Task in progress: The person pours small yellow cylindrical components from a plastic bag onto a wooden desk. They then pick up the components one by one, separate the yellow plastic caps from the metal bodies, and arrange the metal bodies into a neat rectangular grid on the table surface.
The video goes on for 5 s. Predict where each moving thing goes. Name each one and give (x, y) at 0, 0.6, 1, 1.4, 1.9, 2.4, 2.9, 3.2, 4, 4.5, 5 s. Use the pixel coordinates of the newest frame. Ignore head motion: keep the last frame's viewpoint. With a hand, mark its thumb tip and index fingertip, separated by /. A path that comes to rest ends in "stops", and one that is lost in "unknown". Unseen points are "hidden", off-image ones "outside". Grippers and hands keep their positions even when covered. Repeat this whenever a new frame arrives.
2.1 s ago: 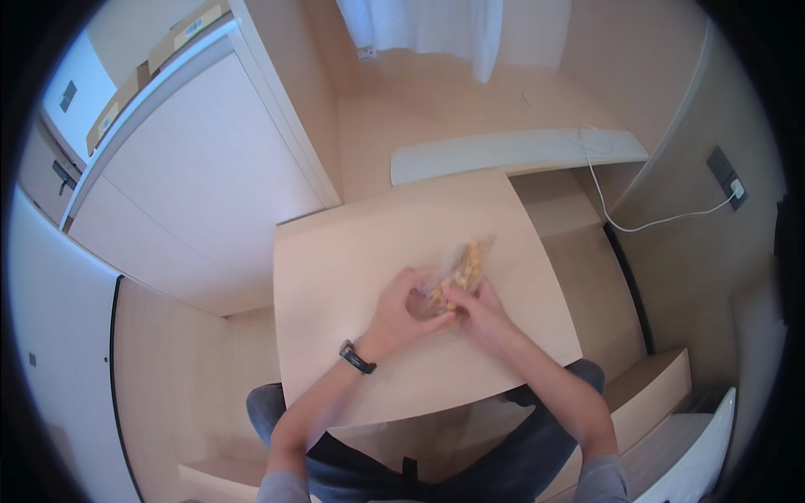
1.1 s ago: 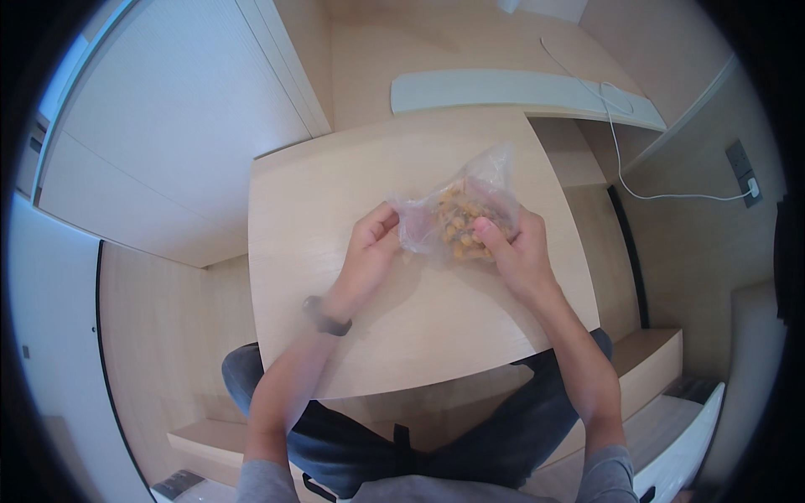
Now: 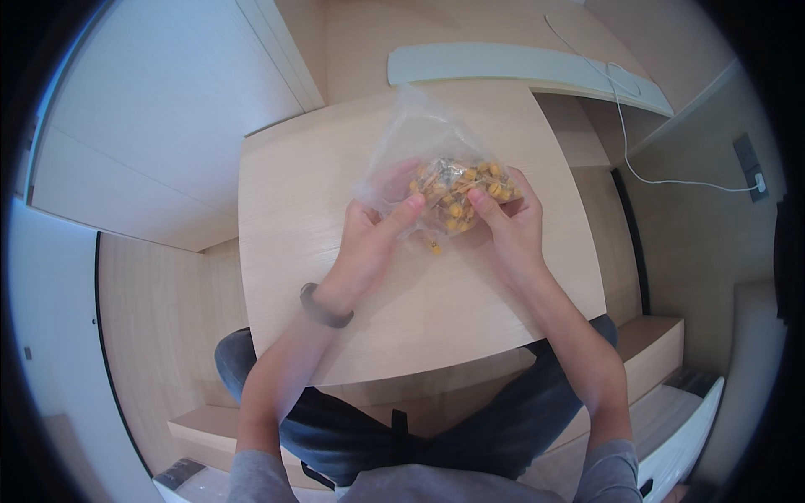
clear plastic bag: (434, 170) (442, 185) (442, 188) (455, 174) (454, 160) (442, 181) (423, 154) (427, 152) (431, 167) (459, 153) (442, 154)
pile of yellow-capped metal bolts: (458, 194) (454, 208) (462, 214) (466, 210) (461, 199) (460, 206) (450, 194) (449, 198) (450, 207) (458, 215) (447, 233)
left hand: (415, 194)/(414, 159) (419, 192)/(416, 174) (424, 199)/(417, 175) (453, 234)/(432, 185) (443, 214)/(428, 183) (442, 217)/(430, 193) (434, 205)/(426, 182) (442, 211)/(429, 175) (449, 222)/(435, 183) (452, 222)/(436, 192) (439, 217)/(433, 189)
right hand: (466, 189)/(474, 165) (484, 182)/(478, 162) (461, 187)/(459, 171) (471, 172)/(480, 155) (465, 176)/(469, 157) (466, 182)/(460, 163) (445, 192)/(445, 171) (465, 179)/(447, 170) (476, 175)/(454, 157) (515, 156)/(477, 146) (483, 170)/(461, 145)

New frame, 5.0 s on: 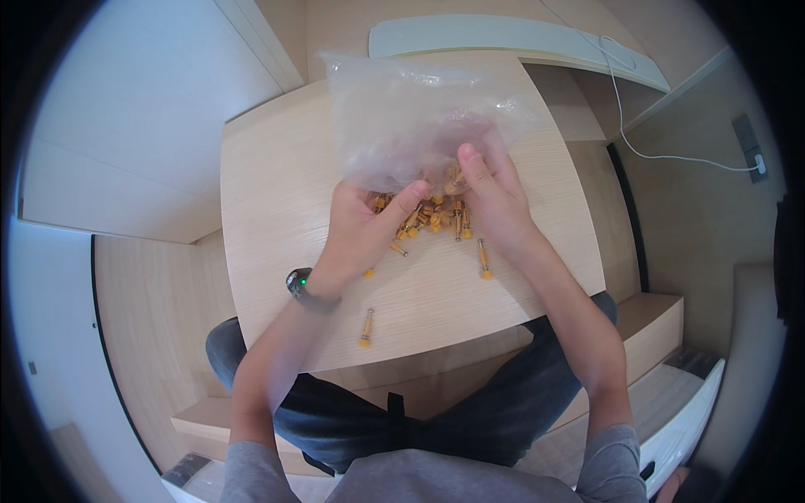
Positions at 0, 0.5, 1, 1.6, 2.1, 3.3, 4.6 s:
clear plastic bag: (421, 123) (420, 142) (375, 121) (392, 137) (414, 91) (464, 83) (474, 33)
pile of yellow-capped metal bolts: (430, 206) (432, 207) (415, 207) (421, 211) (413, 209) (413, 209) (407, 204)
left hand: (422, 190)/(414, 161) (426, 199)/(415, 167) (397, 163)/(390, 148) (416, 193)/(407, 169) (405, 178)/(404, 157) (400, 173)/(400, 156) (391, 183)/(397, 152)
right hand: (465, 138)/(442, 113) (460, 147)/(436, 113) (433, 165)/(429, 148) (432, 169)/(429, 162) (432, 164)/(434, 162) (464, 143)/(458, 141) (404, 286)/(404, 177)

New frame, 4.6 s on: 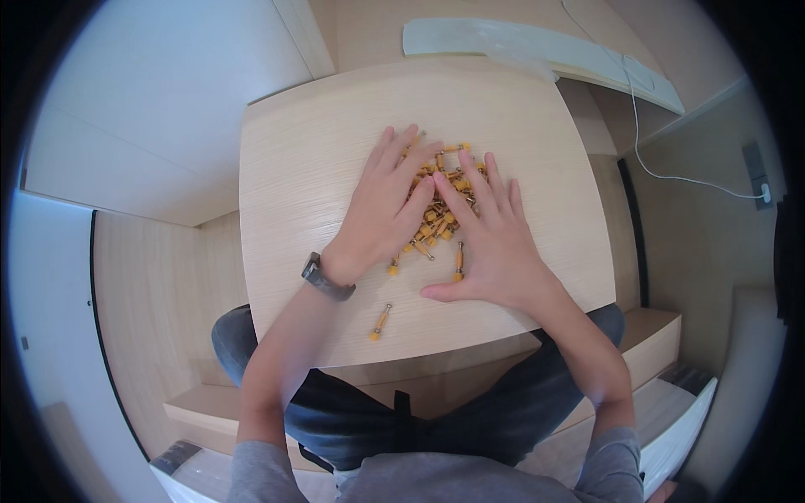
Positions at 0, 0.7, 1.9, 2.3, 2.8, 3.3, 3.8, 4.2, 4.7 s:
pile of yellow-capped metal bolts: (439, 204) (413, 207) (378, 155) (384, 152) (386, 144) (386, 144) (378, 153) (362, 150) (334, 151)
metal bolt with yellow sleeve: hidden hidden hidden hidden hidden hidden (340, 145) (342, 133) (311, 127)
left hand: (424, 180)/(432, 151) (389, 198)/(404, 151) (394, 204)/(352, 126) (363, 153)/(360, 106) (358, 101)/(377, 91) (355, 150)/(361, 123) (335, 152)/(340, 138) (333, 137)/(341, 127) (303, 129)/(312, 120)
right hand: (429, 285)/(439, 176) (393, 255)/(401, 165) (361, 191)/(362, 127) (403, 176)/(402, 116) (471, 188)/(470, 163) (466, 196)/(468, 172) (389, 232)/(382, 136) (358, 212)/(345, 129) (331, 206)/(317, 125)

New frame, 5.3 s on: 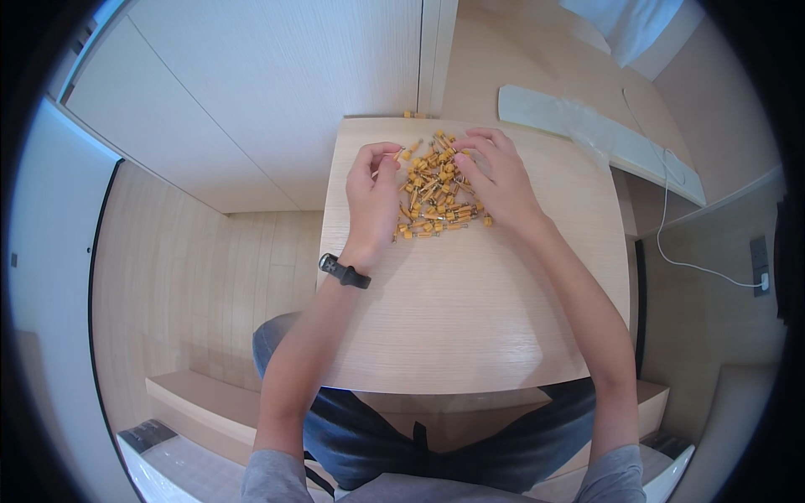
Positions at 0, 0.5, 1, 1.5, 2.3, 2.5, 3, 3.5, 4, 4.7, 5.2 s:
pile of yellow-capped metal bolts: (436, 189) (431, 200) (431, 200) (431, 200) (425, 195) (421, 198) (418, 195) (410, 193) (408, 173) (422, 166) (442, 171)
metal bolt with yellow sleeve: (391, 156) (377, 149) (381, 144) (369, 143) (371, 146) (368, 148) (380, 150) (385, 151) hidden hidden hidden
left hand: (391, 155)/(399, 146) (373, 149)/(380, 141) (376, 145)/(383, 136) (363, 145)/(372, 135) (367, 148)/(374, 140) (362, 151)/(370, 140) (376, 153)/(383, 143) (378, 155)/(388, 147) (385, 135)/(394, 133) (382, 135)/(392, 130) (418, 150)/(421, 138)
right hand: (459, 157)/(457, 146) (411, 125)/(411, 118) (407, 141)/(418, 135) (427, 136)/(430, 124) (413, 180)/(425, 134) (392, 187)/(408, 128) (401, 206)/(416, 145) (404, 232)/(404, 159) (392, 208)/(399, 141) (424, 207)/(444, 136) (503, 196)/(506, 173)

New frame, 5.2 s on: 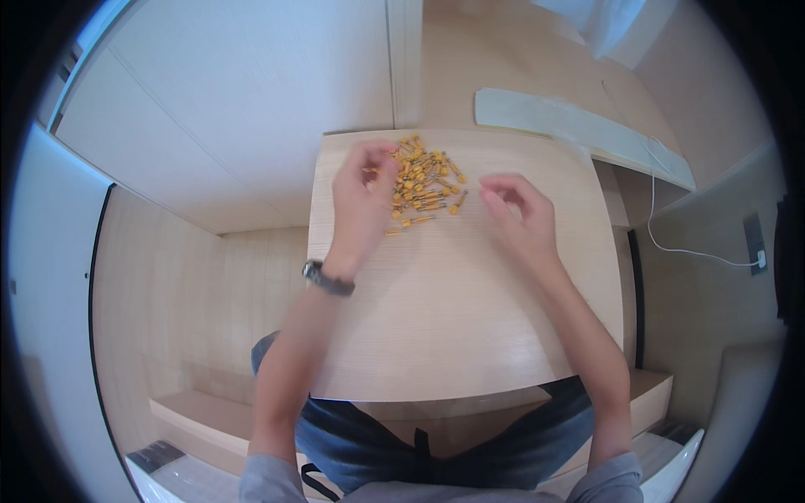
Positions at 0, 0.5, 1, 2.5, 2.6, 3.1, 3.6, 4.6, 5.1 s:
yellow plastic cap: hidden (482, 300) (484, 296) hidden (519, 304) (559, 263) (573, 249) (579, 253) (579, 253)
metal bolt with yellow sleeve: (395, 233) (395, 233) (395, 233) (395, 233) (395, 233) (395, 233) (395, 233) (489, 292) (498, 298)
yellow plastic cap: (373, 234) (373, 234) (373, 234) (373, 234) (373, 234) (373, 234) (373, 234) (491, 304) (506, 302)
left hand: (392, 163)/(395, 150) (490, 308)/(493, 291) (496, 310)/(494, 297) (493, 306)/(488, 300) (490, 301)/(485, 302) (490, 304)/(488, 298) (492, 297)/(492, 286) (490, 298)/(492, 280) (486, 299)/(483, 294)
right hand: (480, 201)/(482, 177) (503, 297)/(501, 301) (493, 311)/(495, 306) (511, 306)/(514, 297) (512, 308)/(515, 297) (556, 267)/(557, 256) (571, 252)/(575, 237) (498, 314)/(492, 306) (506, 301)/(506, 292)

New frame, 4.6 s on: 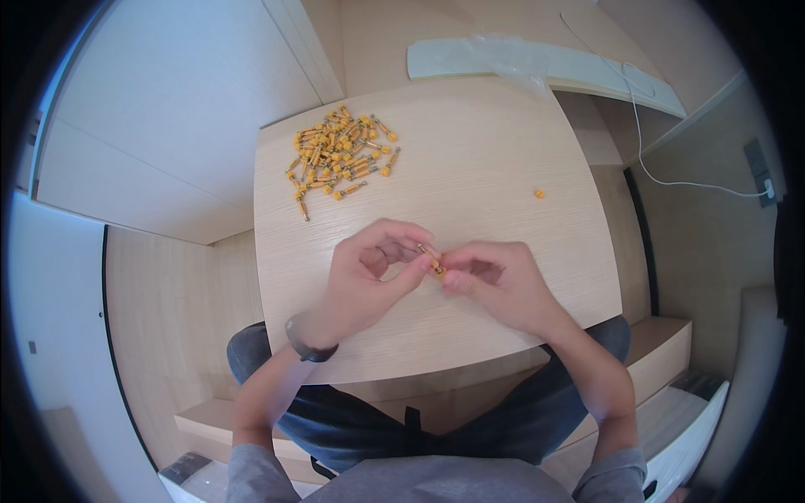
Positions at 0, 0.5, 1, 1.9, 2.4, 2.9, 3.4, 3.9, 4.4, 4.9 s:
metal bolt with yellow sleeve: (429, 254) (441, 259) (445, 266) (447, 269) (453, 257) (450, 262) stops
yellow plastic cap: (438, 267) (456, 262) (464, 265) (550, 204) stops
yellow-capped metal bolt: hidden hidden hidden hidden hidden hidden (398, 238) (452, 284) stops
left hand: (428, 261)/(428, 240) (433, 261)/(431, 257) (442, 267)/(439, 261) (447, 276)/(448, 267) (449, 264)/(449, 257) (301, 201)/(289, 199) (392, 251)/(385, 248) (444, 295)/(436, 285) (442, 292)/(439, 287) (443, 286)/(443, 275)
right hand: (445, 277)/(440, 269) (451, 261)/(449, 252) (456, 273)/(450, 259) (552, 207)/(556, 195) (551, 201)/(553, 188) (552, 190)/(552, 186) (486, 243)/(491, 236) (445, 292)/(457, 287) (458, 286)/(464, 276) (473, 289)/(468, 283)

